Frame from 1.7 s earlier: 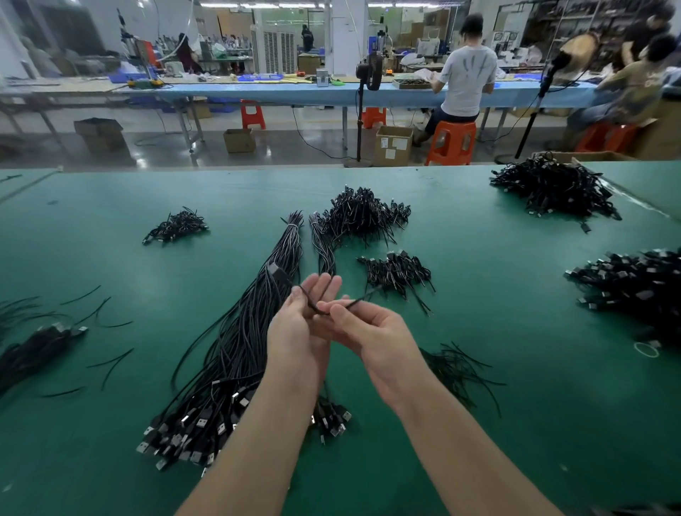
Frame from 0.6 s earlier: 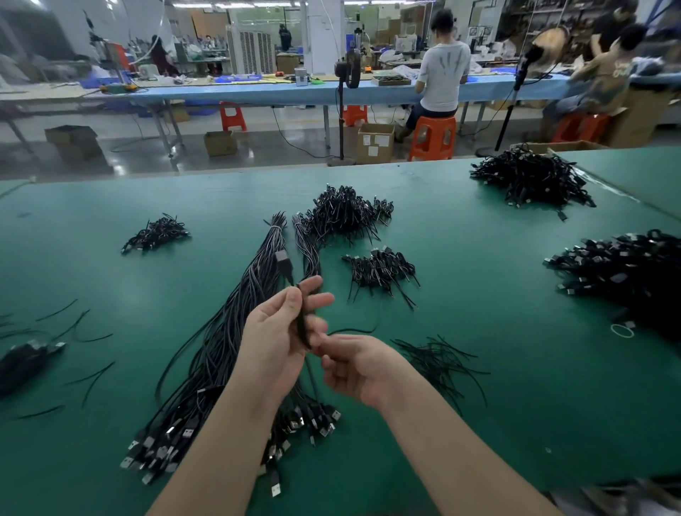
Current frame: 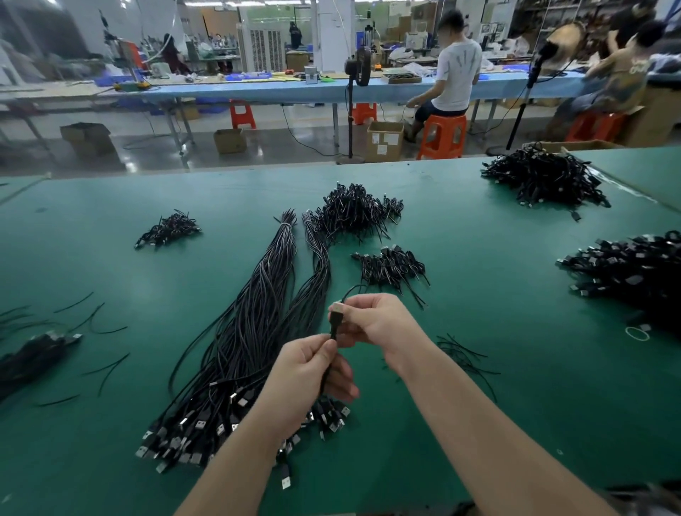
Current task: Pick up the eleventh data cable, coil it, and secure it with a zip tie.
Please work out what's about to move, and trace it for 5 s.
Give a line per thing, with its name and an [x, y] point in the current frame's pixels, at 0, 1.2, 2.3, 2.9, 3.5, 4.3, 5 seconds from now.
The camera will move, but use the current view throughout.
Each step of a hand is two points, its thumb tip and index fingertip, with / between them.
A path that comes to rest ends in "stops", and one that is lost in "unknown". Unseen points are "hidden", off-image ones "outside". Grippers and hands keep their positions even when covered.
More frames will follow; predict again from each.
black USB data cable: [333, 340] [335, 340] [321, 309] [327, 318] [348, 329] [355, 342] [343, 327]
left hand: [329, 341]/[351, 343] [343, 318]/[364, 327] [310, 296]/[328, 296] [318, 290]/[335, 289] [347, 310]/[363, 316] [348, 323]/[356, 339] [358, 329]/[341, 352]
right hand: [330, 308]/[332, 317] [352, 327]/[347, 330] [369, 326]/[364, 318] [343, 361]/[343, 363] [339, 349]/[335, 337] [355, 354]/[353, 373] [352, 345]/[346, 363]

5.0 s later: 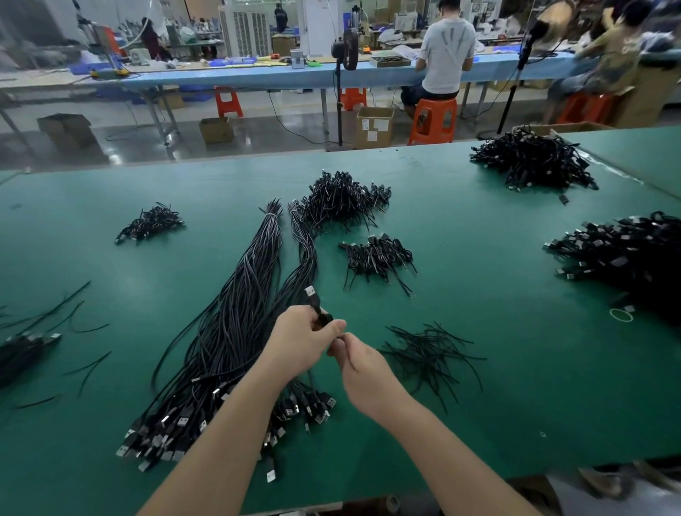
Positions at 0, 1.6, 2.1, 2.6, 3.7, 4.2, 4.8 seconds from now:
black USB data cable: [325, 318] hidden hidden [357, 343] [338, 348] stops
thin black zip tie: hidden hidden [400, 332] hidden [343, 358] [343, 354] [337, 367]
left hand: [341, 320]/[323, 344] [411, 341]/[400, 348] [395, 312]/[398, 320] [350, 314]/[359, 296] [345, 363]/[346, 357] [341, 354]/[344, 362] [339, 368]/[315, 339]

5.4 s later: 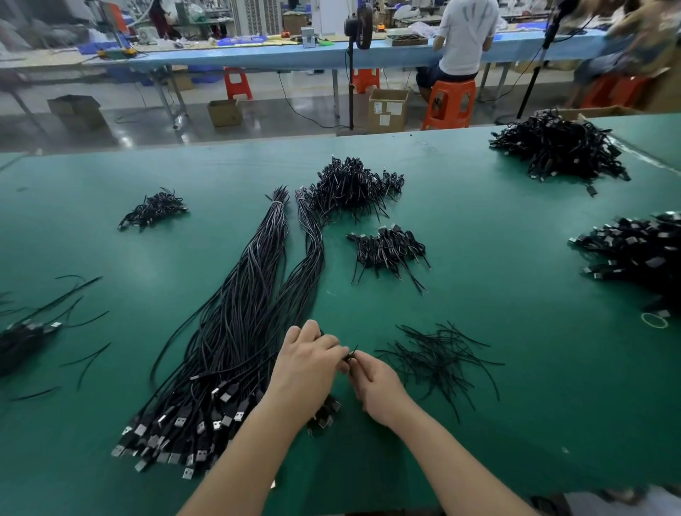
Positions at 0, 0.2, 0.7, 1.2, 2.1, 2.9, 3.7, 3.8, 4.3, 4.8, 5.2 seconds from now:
black USB data cable: [349, 355] [349, 356] [338, 374] hidden hidden [341, 376] [347, 333] [345, 337] [349, 339] [352, 349] [360, 352]
thin black zip tie: [352, 352] [352, 352] [340, 367] hidden hidden hidden [342, 340] [341, 340] [340, 337] [348, 344] [352, 345]
left hand: [347, 366]/[342, 358] [349, 348]/[346, 351] [342, 369]/[328, 366] [349, 353]/[335, 361] [332, 353]/[333, 362] [329, 359]/[329, 361] [340, 337]/[340, 347] [338, 339]/[340, 349] [340, 332]/[338, 342] [340, 339]/[340, 347] [345, 341]/[346, 341]
right hand: [349, 359]/[344, 375] [351, 362]/[347, 378] [335, 376]/[345, 391] [346, 374]/[347, 389] [343, 378]/[343, 389] [336, 373]/[326, 371] [344, 343]/[337, 335] [343, 348]/[337, 339] [347, 344]/[339, 348] [350, 348]/[348, 353] [352, 348]/[352, 357]

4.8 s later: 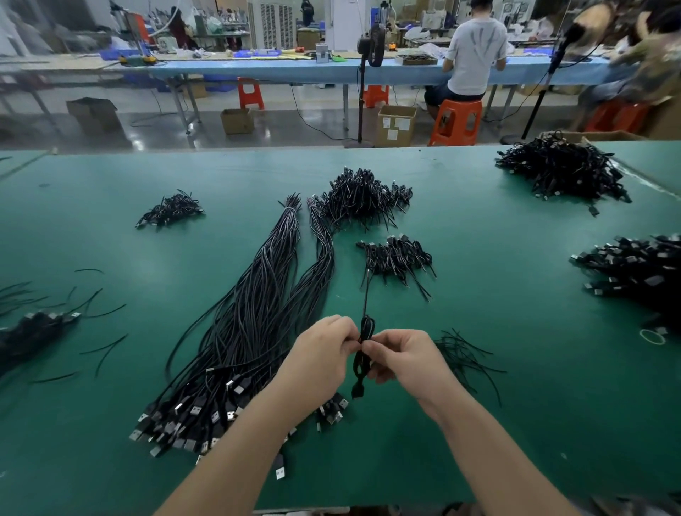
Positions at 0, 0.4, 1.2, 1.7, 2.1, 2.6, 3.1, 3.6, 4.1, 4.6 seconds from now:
black USB data cable: [364, 347] [371, 350] [355, 336] [365, 333] [354, 318] [365, 329] [365, 330] [362, 334] [363, 325] [366, 333]
thin black zip tie: [360, 343] [364, 343] [349, 330] [360, 329] [344, 314] [358, 321] [349, 319] [358, 328] [353, 325] [357, 329]
left hand: [353, 337]/[353, 344] [357, 339]/[359, 339] [339, 328]/[347, 330] [342, 324]/[353, 329] [341, 320]/[347, 324] [348, 322]/[354, 328] [344, 322]/[350, 326] [333, 329]/[347, 330] [349, 327]/[353, 333] [353, 331]/[356, 335]
right hand: [362, 346]/[360, 351] [365, 345]/[364, 354] [366, 344]/[357, 317] [363, 326]/[358, 340] [369, 332]/[364, 307] [369, 315]/[372, 309] [366, 338]/[352, 324] [359, 328]/[357, 327] [367, 335]/[355, 326] [366, 336]/[363, 333]

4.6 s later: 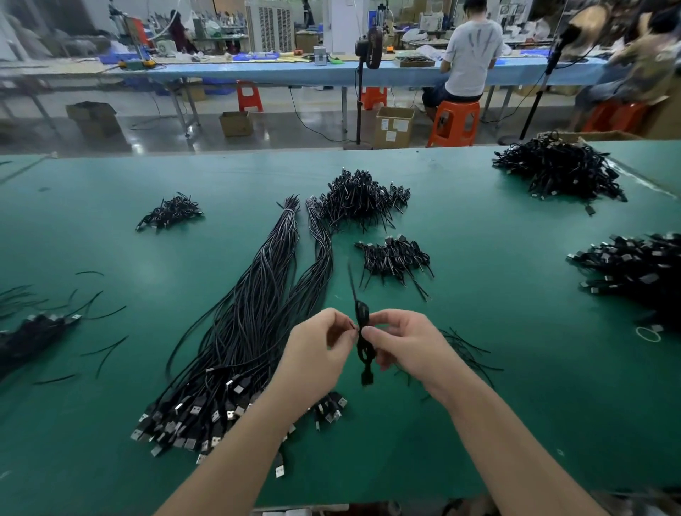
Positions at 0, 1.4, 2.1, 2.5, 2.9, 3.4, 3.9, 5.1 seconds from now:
black USB data cable: [364, 332] [361, 333] [360, 325] [370, 345] [360, 336] [362, 342] [358, 340] [370, 248]
left hand: [351, 329]/[354, 334] [345, 326]/[352, 330] [340, 325]/[349, 329] [342, 338]/[353, 337] [342, 322]/[349, 326] [341, 340]/[352, 339] [348, 338]/[352, 343] [365, 249]/[365, 256]
right hand: [364, 334]/[361, 331] [359, 331]/[356, 343] [357, 332]/[354, 328] [362, 332]/[355, 337] [372, 335]/[355, 321] [357, 328]/[360, 345] [359, 330]/[354, 342] [353, 357]/[354, 344]

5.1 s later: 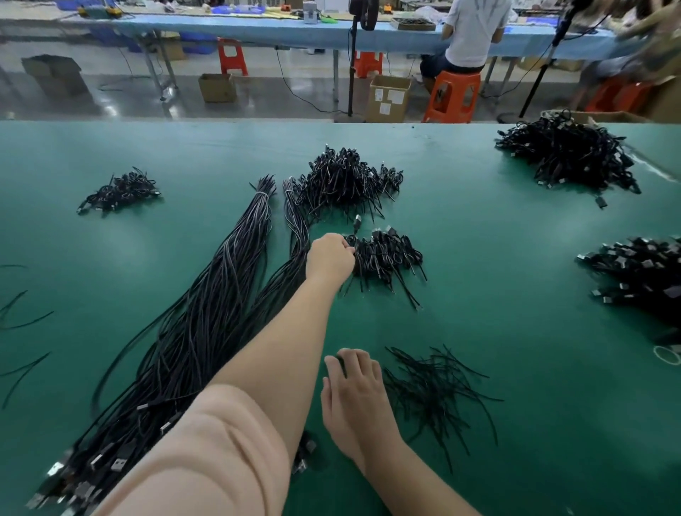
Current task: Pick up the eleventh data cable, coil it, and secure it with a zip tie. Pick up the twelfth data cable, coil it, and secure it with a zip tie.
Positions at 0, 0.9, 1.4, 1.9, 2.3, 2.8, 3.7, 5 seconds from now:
black USB data cable: hidden hidden hidden hidden hidden [256, 393] [284, 341] [305, 379]
left hand: [348, 246]/[347, 255] [296, 273]/[322, 250] [249, 347]/[247, 317] [234, 338]/[248, 319] [233, 338]/[248, 320] [237, 339]/[248, 321] [297, 336]/[299, 343] [334, 304]/[359, 319]
right hand: [328, 384]/[330, 365] [329, 386]/[332, 367] [331, 388]/[329, 370] [234, 412]/[228, 398] [243, 413]/[242, 412] [252, 396]/[233, 395] [282, 327]/[263, 339] [342, 249]/[321, 267]

